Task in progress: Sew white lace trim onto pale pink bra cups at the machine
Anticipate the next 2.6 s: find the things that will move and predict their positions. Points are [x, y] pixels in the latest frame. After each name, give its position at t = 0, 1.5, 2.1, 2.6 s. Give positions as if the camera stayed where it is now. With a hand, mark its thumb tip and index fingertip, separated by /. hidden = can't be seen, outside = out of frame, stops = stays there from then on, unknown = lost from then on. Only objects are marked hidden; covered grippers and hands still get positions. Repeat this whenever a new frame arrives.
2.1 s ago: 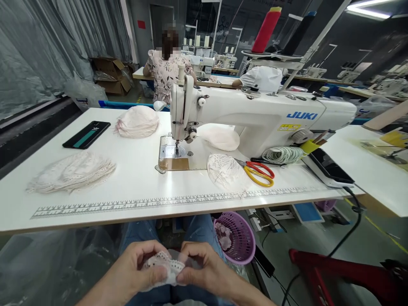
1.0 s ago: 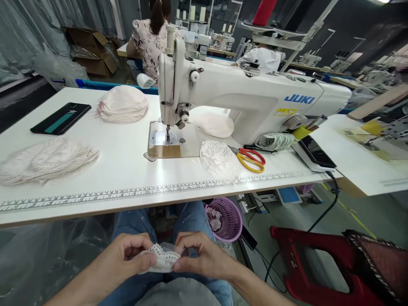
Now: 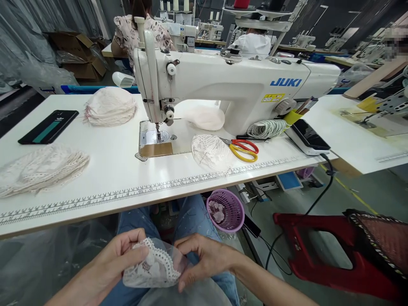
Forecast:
white lace and mesh bra cup piece: [155, 264] [156, 261] [156, 252] [133, 242]
left hand: [152, 243]/[142, 256] [165, 250]/[157, 263] [155, 245]/[154, 260] [142, 278]/[152, 263]
right hand: [181, 297]/[177, 282] [158, 281]/[172, 265] [157, 260]/[163, 250] [166, 244]/[161, 248]

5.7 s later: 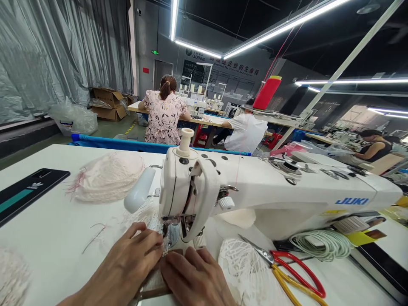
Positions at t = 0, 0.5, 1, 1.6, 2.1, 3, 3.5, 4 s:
white lace and mesh bra cup piece: [134, 228] [134, 227] [130, 230] [131, 227] [130, 229] [126, 229] [121, 230] [120, 228]
white lace and mesh bra cup piece: [245, 269] [245, 269] [236, 265] [221, 253] [219, 254] [214, 232] stops
left hand: [167, 249]/[169, 239] [166, 250]/[167, 251] [166, 256]/[161, 257] [169, 252]/[159, 259] [168, 253]/[162, 257] stops
right hand: [170, 271]/[164, 264] [172, 265]/[168, 271] [227, 292]/[218, 283] [179, 254]/[176, 258] [179, 253]/[171, 256] [173, 259]/[168, 254] [173, 259]/[170, 254] [176, 253]/[168, 247]

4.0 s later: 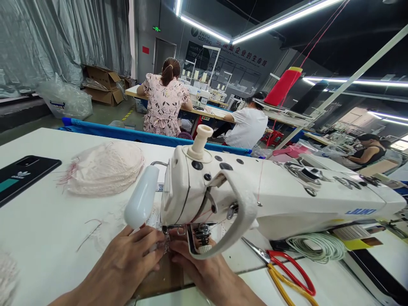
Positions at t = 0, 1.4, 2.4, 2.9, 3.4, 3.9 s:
left hand: [164, 243]/[163, 258] [165, 246]/[157, 259] [166, 253]/[165, 256] [168, 256]/[162, 259] [167, 255]/[165, 256] [165, 254]/[163, 260]
right hand: [176, 255]/[168, 248] [174, 259]/[168, 253] [171, 261]/[166, 253] [169, 264]/[169, 248] [170, 261]/[171, 247] [165, 275]/[163, 258]

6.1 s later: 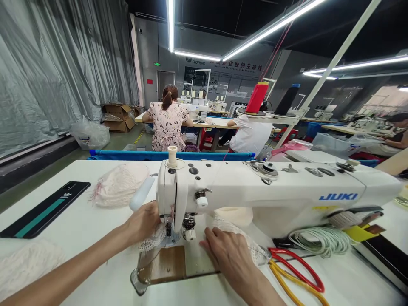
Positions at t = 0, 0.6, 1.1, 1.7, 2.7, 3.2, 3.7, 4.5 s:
white lace and mesh bra cup piece: [150, 244] [145, 256] outside [169, 301] [185, 253] [181, 245] [179, 244] [177, 244]
left hand: [165, 223]/[167, 215] [162, 223]/[153, 233] outside [164, 277]/[171, 274] [159, 243]/[169, 241] [158, 253]/[172, 251] [160, 253]/[171, 250] [165, 262]/[169, 265]
right hand: [204, 239]/[208, 244] [198, 242]/[201, 247] outside [170, 280]/[179, 277] unknown

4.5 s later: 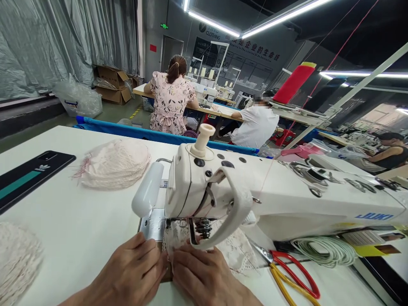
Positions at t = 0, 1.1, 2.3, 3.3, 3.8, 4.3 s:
white lace and mesh bra cup piece: [178, 241] [179, 242] [172, 249] [166, 251] [167, 238] hidden
left hand: [164, 261]/[168, 263] [157, 264]/[169, 266] [162, 245]/[173, 247] [159, 237]/[174, 226] [147, 238]/[171, 224] unknown
right hand: [180, 269]/[174, 272] outside/[174, 279] [160, 301]/[173, 228] [173, 289]/[172, 239] [181, 247]/[174, 247] unknown

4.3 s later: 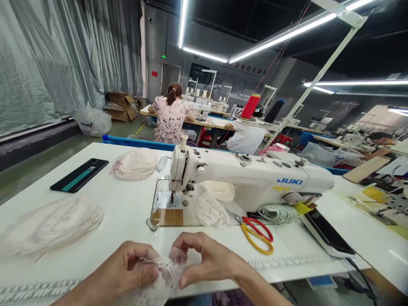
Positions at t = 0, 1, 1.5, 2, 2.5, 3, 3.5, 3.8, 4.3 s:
white lace and mesh bra cup piece: [156, 281] hidden hidden hidden outside outside outside outside outside
white lace and mesh bra cup piece: [212, 211] [212, 211] [211, 215] outside outside outside outside outside outside

